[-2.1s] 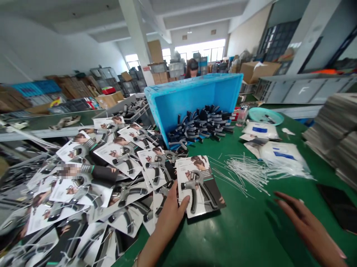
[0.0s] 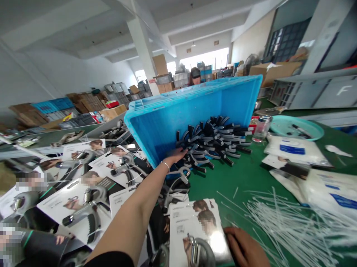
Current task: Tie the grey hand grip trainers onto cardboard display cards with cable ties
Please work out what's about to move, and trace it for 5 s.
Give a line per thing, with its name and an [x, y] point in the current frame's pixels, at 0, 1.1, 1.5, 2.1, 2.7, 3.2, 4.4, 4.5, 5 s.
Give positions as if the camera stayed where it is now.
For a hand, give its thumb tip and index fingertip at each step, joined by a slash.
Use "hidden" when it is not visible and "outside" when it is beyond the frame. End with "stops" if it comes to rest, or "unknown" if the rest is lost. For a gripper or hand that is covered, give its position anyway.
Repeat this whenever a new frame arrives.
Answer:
printed cardboard display card: [198, 237] [198, 237] [198, 237] [198, 237] [207, 253] [205, 255] stops
grey hand grip trainer: [200, 254] [200, 254] [200, 254] outside outside outside stops
bunch of grey hand grip trainers: [191, 154] [214, 200] stops
left hand: [186, 150]/[182, 150] outside outside outside outside outside outside outside outside
right hand: [227, 235]/[221, 231] outside outside outside outside outside outside outside outside

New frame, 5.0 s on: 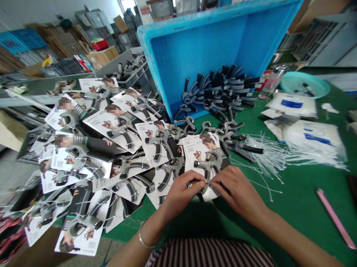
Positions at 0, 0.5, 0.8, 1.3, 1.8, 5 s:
left hand: [204, 183]/[207, 185] [205, 184]/[207, 186] [206, 186]/[207, 189] [208, 185]/[207, 186] [207, 180]/[207, 188] [193, 189]/[191, 180]
right hand: [214, 185]/[213, 186] [213, 186]/[214, 187] [214, 188]/[214, 189] [213, 187]/[213, 187] [213, 187]/[213, 188] [280, 186]/[270, 182]

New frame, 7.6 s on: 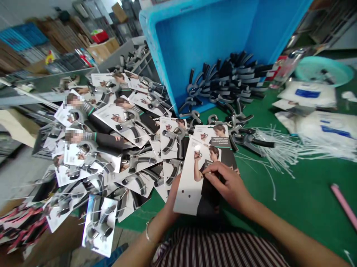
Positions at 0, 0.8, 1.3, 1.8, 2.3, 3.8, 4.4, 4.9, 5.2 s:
printed cardboard display card: [199, 178] [197, 172] [198, 171] [182, 160] [216, 186] [221, 235] [222, 224] [227, 215] [226, 221]
white cable tie: hidden hidden hidden [293, 174] [231, 166] [200, 188] [199, 184] [197, 171] [200, 175]
left hand: [199, 179]/[196, 172] [191, 171]/[189, 162] [185, 173]/[181, 162] [169, 159]/[164, 151] [192, 155]/[199, 155] [192, 212]/[199, 212] [193, 199]/[200, 193] [198, 185]/[203, 186] [202, 193]/[206, 192]
right hand: [208, 176]/[206, 176] [205, 178]/[200, 175] [253, 173]/[252, 168] [303, 184]/[298, 182] [237, 166]/[233, 163] [206, 190]/[206, 192] [204, 182]/[203, 185] [203, 170]/[202, 174] [207, 177]/[208, 181]

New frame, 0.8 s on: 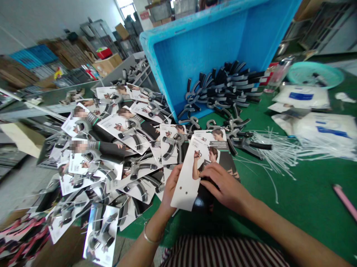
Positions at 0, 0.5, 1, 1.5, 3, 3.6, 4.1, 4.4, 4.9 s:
printed cardboard display card: [195, 177] [196, 175] [181, 165] [213, 189] [220, 238] [221, 228] [225, 217] [224, 224] [226, 236]
white cable tie: hidden hidden [292, 176] [226, 168] [199, 191] [198, 187] [196, 175] [200, 179] [198, 188]
left hand: [190, 175]/[188, 167] [184, 178]/[181, 167] [168, 164]/[164, 157] [190, 160]/[197, 160] [193, 217]/[199, 217] [193, 204]/[200, 197] [197, 189]/[203, 190] [201, 197]/[205, 196] [200, 204]/[205, 196]
right hand: [204, 182]/[199, 180] [252, 176]/[250, 170] [303, 185]/[298, 184] [232, 168]/[228, 166] [205, 194]/[205, 196] [203, 186]/[203, 189] [200, 174]/[201, 178] [205, 181]/[207, 185] [203, 192]/[206, 195]

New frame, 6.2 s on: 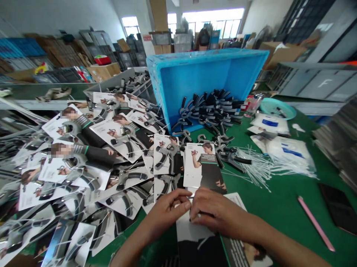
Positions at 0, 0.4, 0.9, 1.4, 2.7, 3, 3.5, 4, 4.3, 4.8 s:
printed cardboard display card: [215, 237] [195, 177] [191, 165] [203, 168] [205, 169] [203, 168] [202, 168] stops
grey hand grip trainer: [233, 158] [233, 158] [234, 152] hidden [205, 167] [204, 166] [204, 166] [202, 166] stops
white cable tie: [191, 200] [185, 190] [191, 175] [196, 179] [196, 179] [196, 179] [196, 179] [196, 179] [197, 181] [198, 183]
left hand: [189, 203]/[191, 197] [176, 176]/[175, 171] [185, 177]/[179, 171] [179, 163]/[177, 152] [203, 160]/[205, 158] [201, 161]/[204, 161] [201, 161]/[204, 161] [200, 158]/[201, 161] [204, 162]/[204, 166] [203, 189]/[192, 170]
right hand: [194, 219]/[194, 222] [238, 163]/[235, 161] [240, 158]/[240, 156] unknown

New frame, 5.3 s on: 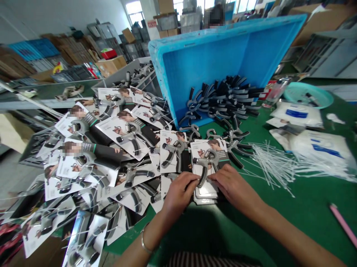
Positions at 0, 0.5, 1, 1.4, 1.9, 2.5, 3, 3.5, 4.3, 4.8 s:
printed cardboard display card: [211, 167] [211, 166] [211, 166] [211, 166] [211, 165] [212, 166] [211, 165] [212, 166] [173, 152] [130, 143]
grey hand grip trainer: [210, 164] [211, 165] [211, 165] [211, 164] [211, 163] [212, 164] [212, 164] [212, 164] [171, 151] [133, 149]
white cable tie: [204, 179] [207, 180] [209, 180] [207, 178] [208, 177] [208, 179] [209, 179] [209, 182] [162, 166] [128, 163]
white cable tie: hidden hidden hidden hidden hidden hidden hidden hidden [254, 175] [247, 175]
left hand: [197, 182]/[201, 180] [205, 182]/[208, 181] [206, 182]/[209, 182] [206, 180]/[208, 181] [206, 181]/[208, 181] [207, 182]/[209, 184] [208, 181]/[210, 185] [207, 185]/[208, 184] [165, 172]/[162, 164] [204, 167]/[197, 157]
right hand: [212, 182]/[209, 183] [211, 183]/[211, 184] [214, 182]/[215, 183] [212, 181]/[213, 182] [211, 180]/[212, 181] [215, 184]/[210, 181] [212, 182]/[211, 181] [212, 185]/[212, 185] [262, 181]/[259, 177] [254, 178]/[252, 177]

